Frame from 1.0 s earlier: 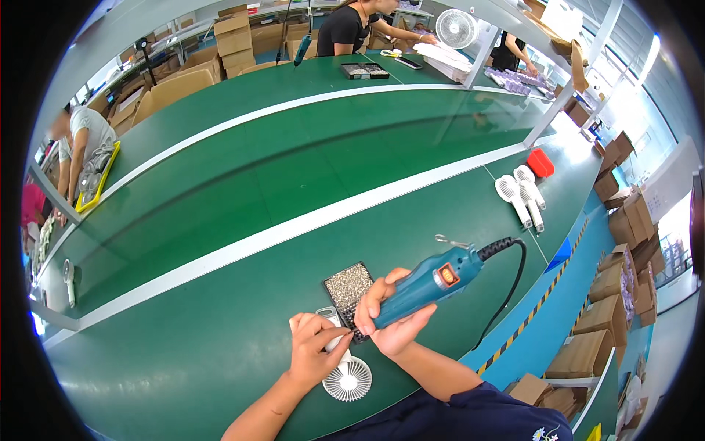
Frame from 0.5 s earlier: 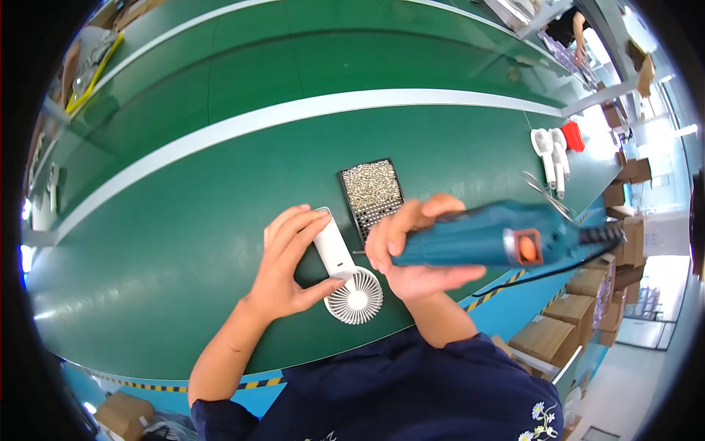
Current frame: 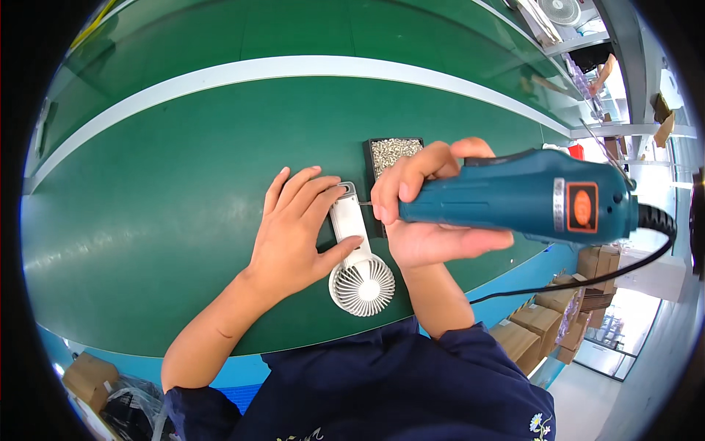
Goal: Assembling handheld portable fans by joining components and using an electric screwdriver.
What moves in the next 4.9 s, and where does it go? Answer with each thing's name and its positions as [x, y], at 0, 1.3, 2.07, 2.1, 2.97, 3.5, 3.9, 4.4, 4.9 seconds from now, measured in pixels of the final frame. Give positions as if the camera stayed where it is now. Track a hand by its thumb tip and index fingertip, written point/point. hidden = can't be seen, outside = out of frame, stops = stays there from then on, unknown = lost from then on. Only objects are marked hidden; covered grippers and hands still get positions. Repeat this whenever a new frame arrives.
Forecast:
teal electric screwdriver: [507, 198] [516, 197] [527, 205] [525, 205] [509, 198] [493, 211] [494, 205] [511, 217] [486, 199]
left hand: [350, 239]/[339, 187] [350, 244]/[340, 197] [346, 244]/[336, 198] [345, 244]/[337, 197] [352, 243]/[353, 233] [347, 253]/[348, 246] [349, 247]/[349, 238] [352, 250]/[356, 217] [352, 236]/[343, 201]
right hand: [521, 268]/[461, 137] [529, 247]/[487, 143] [545, 244]/[506, 160] [543, 247]/[504, 161] [540, 231]/[499, 154] [506, 239]/[469, 182] [506, 232]/[474, 173] [524, 251]/[485, 177] [496, 271]/[423, 139]

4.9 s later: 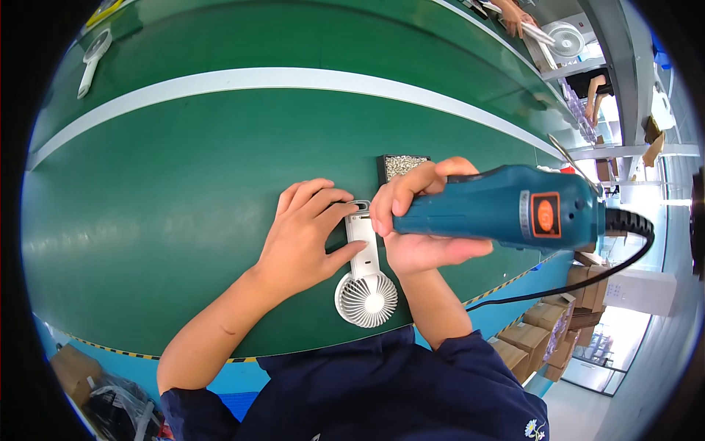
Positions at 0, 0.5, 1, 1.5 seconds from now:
teal electric screwdriver: [490, 209] [470, 195] [541, 204] [469, 182]
white handheld fan: [365, 267] [368, 268] [369, 266] [364, 282]
left hand: [358, 245]/[351, 211] [359, 245]/[354, 213] [356, 248]/[369, 216] [333, 273]/[353, 257]
right hand: [499, 273]/[437, 156] [480, 244]/[414, 149] [557, 227]/[518, 170] [465, 191]/[464, 185]

